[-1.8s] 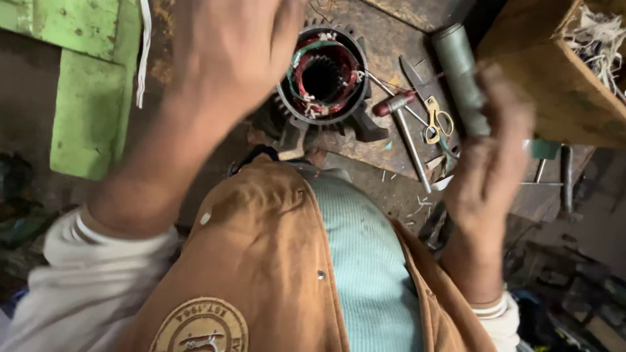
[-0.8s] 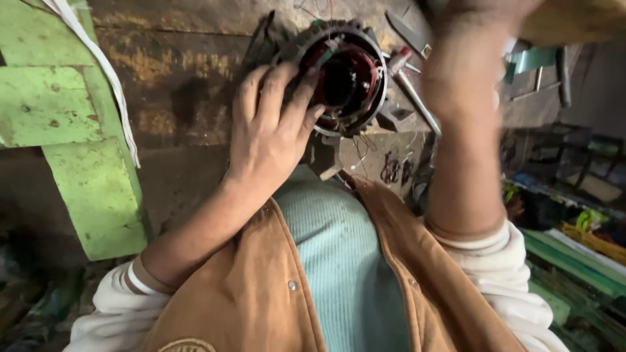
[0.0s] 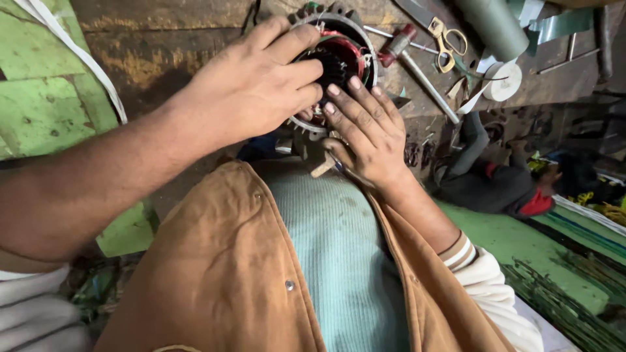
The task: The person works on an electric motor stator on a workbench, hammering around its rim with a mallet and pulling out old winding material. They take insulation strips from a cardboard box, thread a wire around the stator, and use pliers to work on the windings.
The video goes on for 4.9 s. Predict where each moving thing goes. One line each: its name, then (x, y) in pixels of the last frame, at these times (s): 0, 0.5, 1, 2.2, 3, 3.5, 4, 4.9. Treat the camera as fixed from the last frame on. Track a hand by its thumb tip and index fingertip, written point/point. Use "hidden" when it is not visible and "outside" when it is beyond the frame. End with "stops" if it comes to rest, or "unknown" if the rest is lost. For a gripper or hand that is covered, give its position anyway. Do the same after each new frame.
left hand: (301, 103)/(300, 90) (292, 88)/(340, 30) (313, 53)/(347, 32) unknown
right hand: (323, 139)/(330, 105) (337, 107)/(369, 63) (326, 111)/(370, 63) (399, 152)/(406, 106) (399, 1)/outside (476, 18)/outside (451, 120)/(451, 96) (305, 140)/(288, 121)

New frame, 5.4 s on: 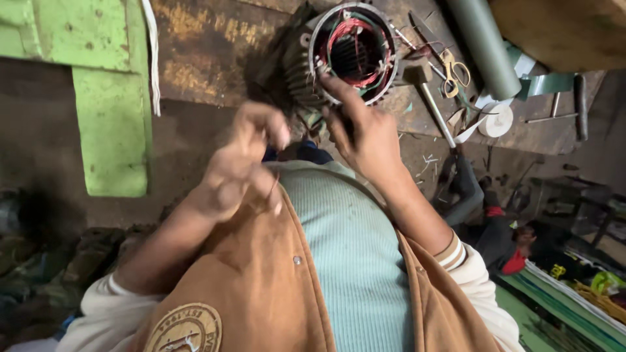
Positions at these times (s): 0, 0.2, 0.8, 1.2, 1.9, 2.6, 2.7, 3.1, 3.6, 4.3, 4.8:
left hand: (240, 198)/(281, 205) (263, 228)/(249, 230) (306, 118)/(297, 101) (300, 100)/(293, 92) (336, 119)/(362, 96) (390, 69)/(391, 44) (394, 76)/(392, 53) (433, 55)/(404, 55) (548, 63)/(486, 67) (311, 133)/(305, 115) (347, 145)/(357, 146)
right hand: (324, 114)/(327, 80) (314, 146)/(313, 136) (325, 111)/(321, 77) (320, 111)/(318, 81) (384, 210)/(376, 201) (416, 57)/(423, 41) (423, 46)/(425, 36) (422, 38)/(431, 32) (420, 68)/(428, 23) unknown

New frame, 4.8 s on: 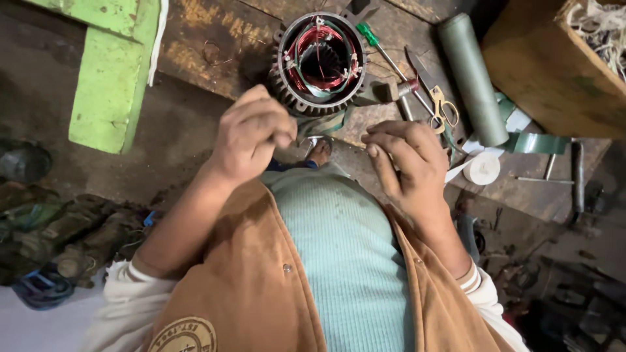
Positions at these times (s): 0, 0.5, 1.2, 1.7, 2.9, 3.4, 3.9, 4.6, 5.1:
cardboard box of insulation strips: (560, 64) (560, 64) (560, 64) (560, 64) (560, 64) (560, 64) (560, 64) (560, 64) (551, 95)
left hand: (283, 131)/(287, 130) (173, 115)/(192, 124) (310, 91)/(308, 81) (312, 95)/(304, 93) (304, 94)/(298, 47) (302, 115)/(315, 102) (336, 109)/(331, 98) (280, 136)/(267, 128) (279, 133)/(266, 124)
right hand: (373, 145)/(373, 141) (383, 65)/(383, 39) (380, 104)/(388, 72) (337, 95)/(337, 69) (375, 94)/(376, 76) (359, 112)/(362, 106) (337, 117)/(338, 113) (434, 144)/(452, 127) (609, 106)/(611, 106)

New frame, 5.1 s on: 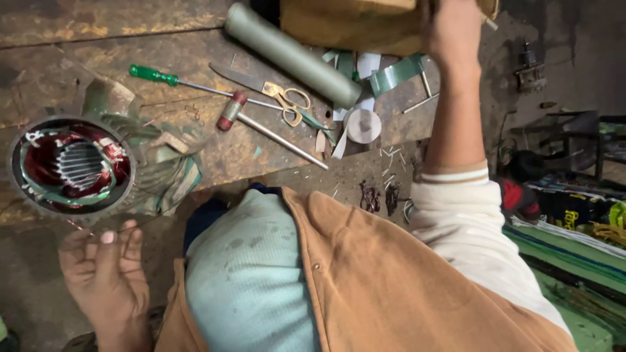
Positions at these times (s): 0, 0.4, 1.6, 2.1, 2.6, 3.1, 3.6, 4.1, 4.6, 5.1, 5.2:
cardboard box of insulation strips: (367, 24) (394, 23) (389, 21) (389, 21) (389, 21) (394, 36) (391, 46) (388, 54) (393, 57) (388, 53) (386, 45)
left hand: (112, 236)/(91, 237) (111, 239)/(102, 244) (111, 241)/(105, 245) (119, 232)/(110, 235) (114, 241)/(109, 244) (108, 245)/(105, 250) (106, 243)/(97, 251) (94, 249)/(73, 251) (321, 120)/(332, 88) (324, 111)/(332, 89) (329, 96)/(332, 79)
right hand: (422, 5)/(426, 2) (397, 51)/(400, 41) unknown

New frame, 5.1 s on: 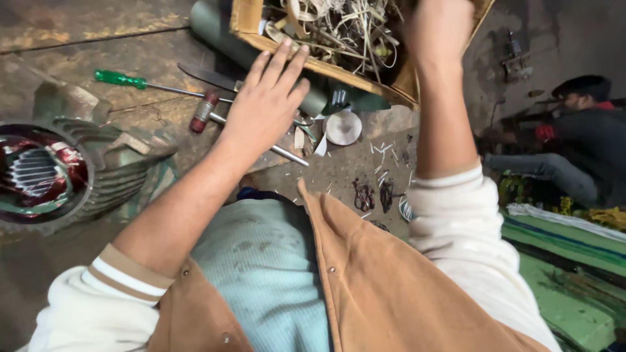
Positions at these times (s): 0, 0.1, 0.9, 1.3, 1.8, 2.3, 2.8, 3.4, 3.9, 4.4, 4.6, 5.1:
gold-handled scissors: (227, 83) (227, 83) (227, 83) (227, 83) (227, 83) (238, 89) (252, 88) (270, 134) (257, 130) (256, 96) (247, 87) (247, 87)
thin insulation sleeve: hidden hidden (216, 196) (83, 211) (48, 241) (207, 200) (233, 100) (242, 95) (210, 117) (242, 159) (257, 178) (239, 178)
left hand: (294, 105)/(299, 82) (297, 90)/(299, 72) (209, 199)/(194, 198) (74, 230)/(76, 220) (66, 261)/(43, 253) (185, 217)/(185, 210) (224, 127)/(226, 125) (236, 110)/(230, 106) (213, 115)/(208, 114) (260, 172)/(260, 166) (248, 206)/(253, 205) (56, 237)/(40, 237)
right hand: outside/(428, 4) outside (228, 201)/(226, 189) (124, 220)/(92, 211) (103, 239)/(87, 218) (254, 128)/(251, 107) (263, 104)/(266, 92) (276, 161)/(295, 164) (268, 151)/(275, 160) (272, 132)/(265, 115) (253, 165)/(248, 171) (239, 182)/(231, 185)

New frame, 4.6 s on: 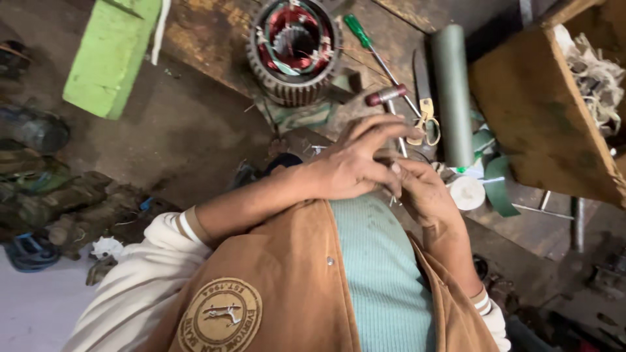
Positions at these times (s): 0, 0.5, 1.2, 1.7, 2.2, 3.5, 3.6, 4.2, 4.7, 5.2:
cardboard box of insulation strips: (556, 108) (556, 108) (556, 108) (556, 108) (556, 108) (556, 108) (556, 108) (556, 108) (545, 147) (531, 151)
thin insulation sleeve: (396, 176) (401, 165) (371, 202) (367, 209) (355, 216) (252, 93) (247, 59) (266, 71) hidden hidden
left hand: (381, 188)/(391, 191) (269, 98)/(264, 89) (296, 160)/(320, 161) (296, 161)/(316, 167) (289, 165)/(308, 165) (247, 103)/(253, 92) (254, 76)/(242, 70) (282, 122)/(292, 126) (461, 146)/(497, 144) (493, 145)/(512, 146)
right hand: (394, 165)/(381, 165) (403, 167)/(384, 164) (346, 188)/(364, 189) (339, 192)/(355, 194) (331, 191)/(343, 195) (259, 169)/(261, 165) (265, 170)/(268, 163) (502, 153)/(554, 126) (521, 189)/(537, 176) (515, 195)/(536, 184)

